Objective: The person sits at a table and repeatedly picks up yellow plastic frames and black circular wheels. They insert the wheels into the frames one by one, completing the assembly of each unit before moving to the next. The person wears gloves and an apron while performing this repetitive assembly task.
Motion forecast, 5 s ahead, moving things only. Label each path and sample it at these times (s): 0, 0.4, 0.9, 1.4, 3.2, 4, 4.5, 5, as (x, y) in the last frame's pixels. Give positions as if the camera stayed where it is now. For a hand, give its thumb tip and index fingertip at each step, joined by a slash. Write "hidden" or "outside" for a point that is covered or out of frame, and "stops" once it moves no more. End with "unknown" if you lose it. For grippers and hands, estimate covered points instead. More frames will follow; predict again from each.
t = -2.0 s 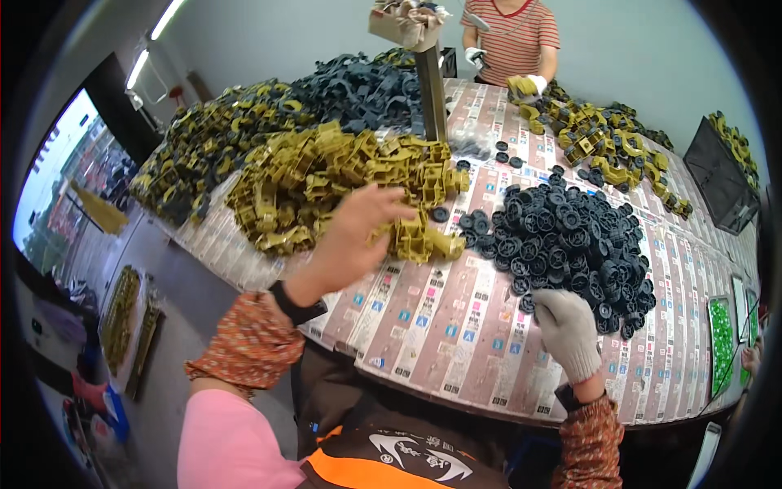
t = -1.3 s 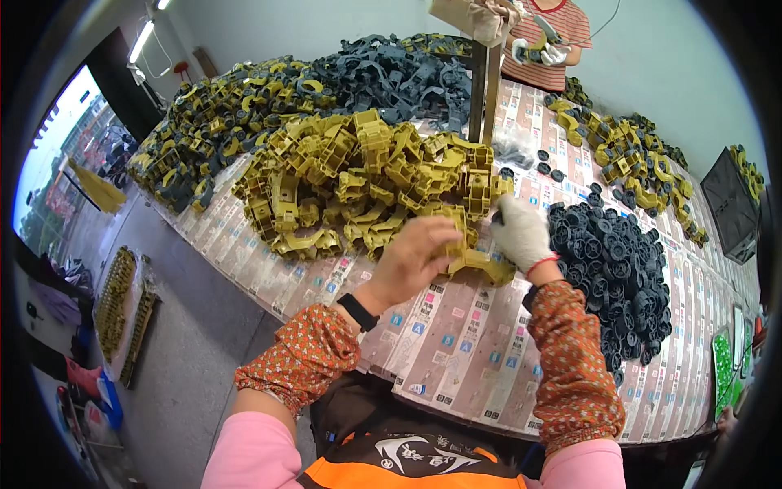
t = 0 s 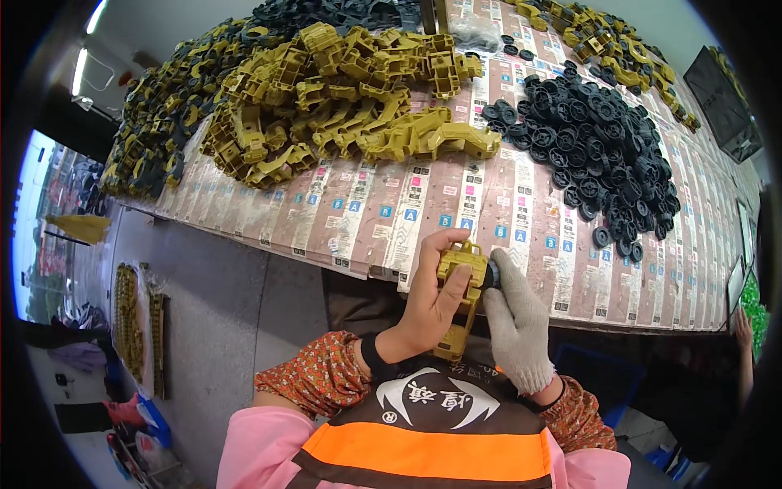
yellow plastic frame: (459, 301) (510, 294) (497, 272) (462, 255) (502, 233) (488, 242) (483, 259) (443, 302)
black wheel: (491, 274) (515, 255) (539, 234) (499, 221) hidden hidden hidden hidden
black wheel: hidden hidden (638, 248) (597, 236) hidden hidden hidden hidden
black wheel: hidden hidden hidden hidden hidden (583, 208) (541, 230) (495, 262)
left hand: (471, 270)/(463, 234) (515, 296)/(523, 261) (498, 206)/(516, 203) (470, 222)/(474, 207) (516, 240)/(494, 174) (438, 257)/(458, 215) (455, 273)/(461, 221) (464, 258)/(467, 228)
right hand: (493, 295)/(500, 253) (522, 311)/(529, 262) (610, 253)/(606, 226) (598, 244)/(599, 225) (537, 270)/(524, 255) (581, 213)/(589, 206) (542, 238)/(532, 213) (503, 271)/(490, 244)

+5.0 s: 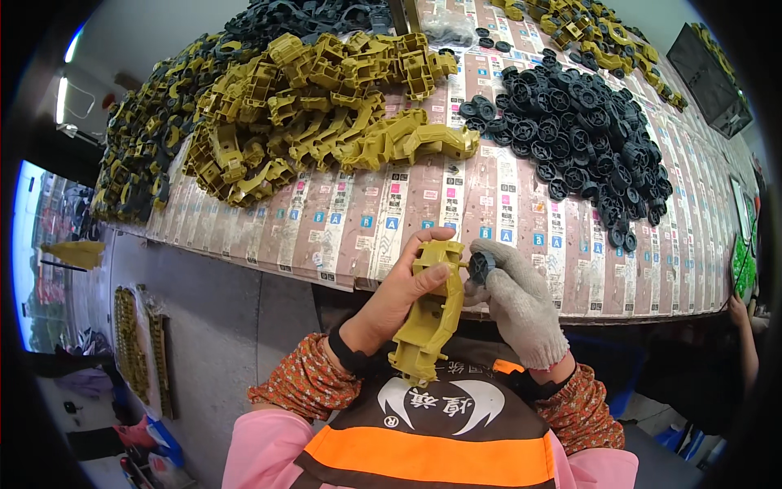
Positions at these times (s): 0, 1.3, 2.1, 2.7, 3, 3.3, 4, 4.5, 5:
yellow plastic frame: (429, 312) (457, 302) (431, 261) (422, 253) (431, 243) (432, 225) (518, 29) hidden hidden
black wheel: (480, 267) hidden (436, 205) (423, 201) (430, 188) (416, 175) hidden hidden hidden
black wheel: hidden hidden (479, 266) (466, 280) hidden hidden hidden hidden hidden
left hand: (446, 267)/(449, 234) (482, 288)/(476, 234) (421, 221)/(415, 201) (431, 225)/(389, 189) (460, 248)/(384, 198) (457, 227)/(378, 192) (360, 242)/(363, 234) (364, 255)/(369, 243) (367, 250)/(370, 237)
right hand: (489, 277)/(474, 248) (527, 257)/(514, 244) (479, 282)/(474, 251) (478, 296)/(466, 260) (476, 304)/(468, 252) (450, 287)/(456, 226) (524, 36)/(539, 49) (492, 38)/(488, 29) (498, 77)/(495, 68)

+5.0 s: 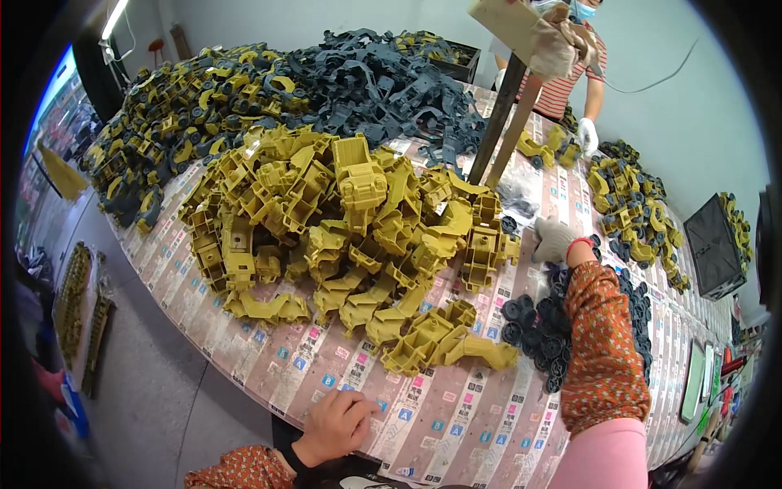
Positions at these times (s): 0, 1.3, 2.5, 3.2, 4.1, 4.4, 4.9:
yellow plastic frame: hidden hidden (525, 301) outside (418, 451) (425, 449) (426, 456)
yellow plastic frame: hidden hidden (497, 263) (513, 298) stops
left hand: (367, 415)/(375, 409) (369, 404)/(375, 401) (376, 400)/(379, 397) (410, 454)/(438, 437) (418, 427)/(438, 425) (427, 426)/(443, 421) (434, 428)/(447, 428)
right hand: (539, 255)/(537, 239) (515, 318)/(518, 307) (555, 287)/(550, 291) outside/(486, 470) (549, 375)/(564, 373) (548, 391)/(553, 380) (535, 403)/(541, 400)

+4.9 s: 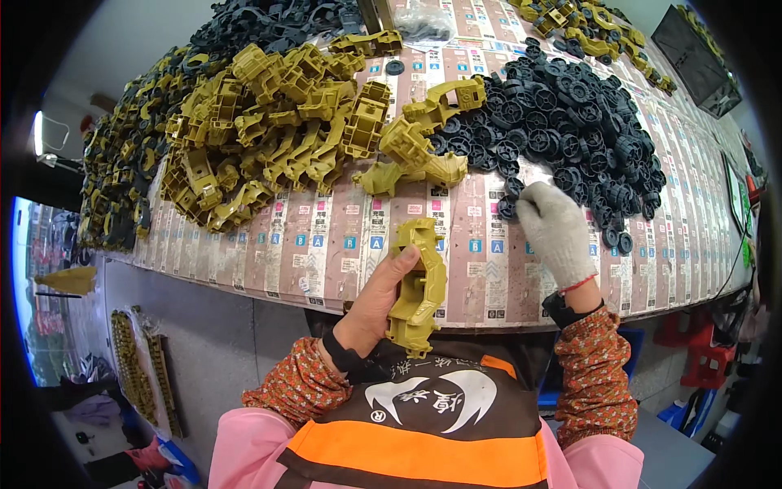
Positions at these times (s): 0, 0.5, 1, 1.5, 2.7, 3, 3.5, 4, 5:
yellow plastic frame: (417, 287) (426, 285) (438, 292) (442, 289) (415, 258) (413, 252) (418, 254) (424, 268) (501, 13)
black wheel: (510, 208) (480, 242) (474, 257) (473, 259) (420, 202) (419, 197) (427, 208) (438, 222) hidden
black wheel: hidden hidden hidden hidden (462, 258) (458, 280) (463, 293) (469, 306) hidden
left hand: (405, 245)/(432, 251) (429, 257)/(426, 227) (461, 285)/(432, 221) (463, 293)/(437, 226) (423, 227)/(390, 189) (426, 228)/(384, 184) (443, 255)/(380, 186) (453, 282)/(369, 219) (340, 188)/(338, 163)
right hand: (525, 202)/(531, 198) (483, 245)/(493, 237) (473, 272)/(480, 246) (477, 277)/(482, 247) (475, 259)/(479, 246) (464, 294)/(463, 270) (464, 317)/(452, 295) (454, 323)/(453, 277) (489, 19)/(493, 9)

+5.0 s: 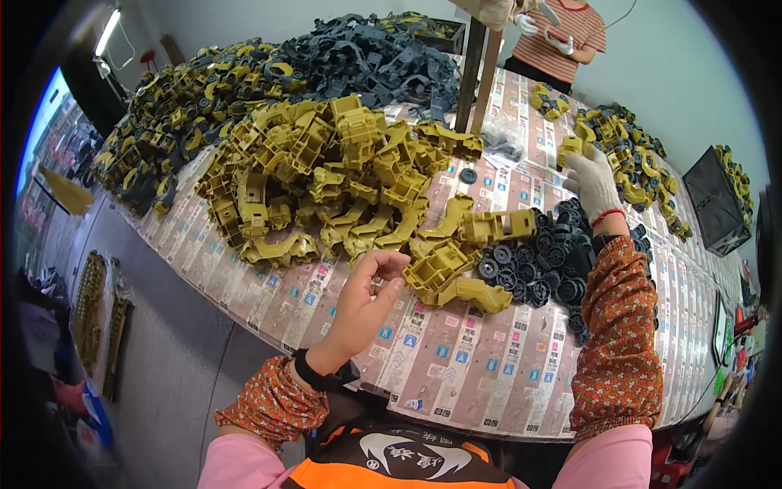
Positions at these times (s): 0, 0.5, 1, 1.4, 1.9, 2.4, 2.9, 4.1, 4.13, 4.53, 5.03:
yellow plastic frame: (571, 150) (543, 145) stops
yellow plastic frame: (495, 226) (477, 216) (471, 367) (476, 387) (471, 397) (476, 405) (485, 404) (480, 373) (477, 372) (482, 372) (502, 382)
black wheel: hidden hidden hidden (597, 370) (529, 388) (513, 388) hidden (509, 343) (505, 342) (507, 339) hidden
black wheel: hidden hidden hidden hidden hidden hidden hidden (590, 382) (575, 383) (495, 409) hidden
left hand: (398, 284)/(403, 260) (412, 291)/(420, 267) (485, 348)/(484, 321) (499, 369)/(497, 343) (489, 375)/(491, 362) (498, 407)/(491, 354) (492, 424)/(498, 367) (497, 351)/(495, 334) (495, 348)/(493, 333) (502, 356)/(491, 328) (517, 409)/(506, 351)
right hand: (565, 161)/(569, 150) (514, 234)/(515, 209) (538, 387)/(548, 362) (596, 372)/(606, 365) (537, 393)/(539, 370) (517, 400)/(518, 375) (507, 418)/(521, 387) (579, 389)/(587, 373) (566, 394)/(574, 375) (495, 423)/(500, 390) (484, 433)/(490, 394)

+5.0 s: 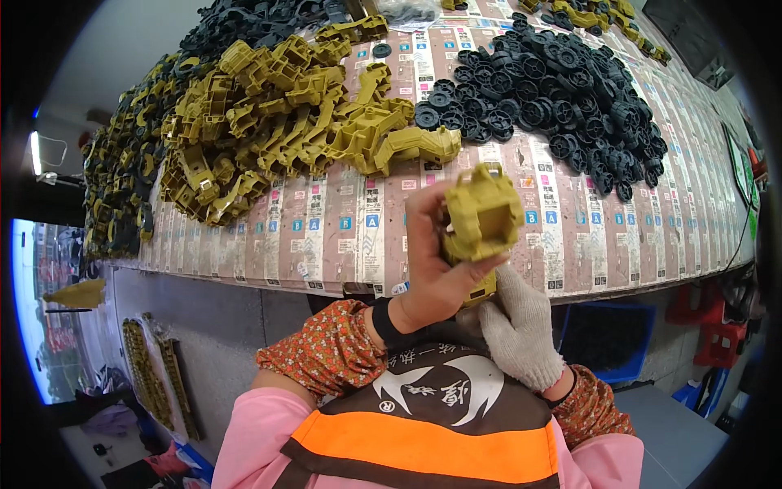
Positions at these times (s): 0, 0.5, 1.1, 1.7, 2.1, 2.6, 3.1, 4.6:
yellow plastic frame: (479, 230) (450, 230) (476, 257) (490, 244) (437, 239) (446, 266) (465, 271) (463, 246)
black wheel: hidden (565, 149) (511, 171) (546, 216) (539, 223) (510, 224) (504, 234) hidden
left hand: (505, 257)/(452, 182) (461, 225)/(445, 181) (474, 268)/(474, 230) (469, 271)/(459, 194) (442, 212)/(447, 199) (450, 228)/(452, 206) (482, 258)/(456, 193) (480, 224)/(453, 168)
right hand: (489, 304)/(479, 253) (572, 172)/(573, 154) (512, 179)/(512, 176) (553, 216)/(538, 213) (545, 228)/(551, 205) (517, 235)/(510, 210) (510, 247)/(502, 219) (607, 189)/(612, 180)

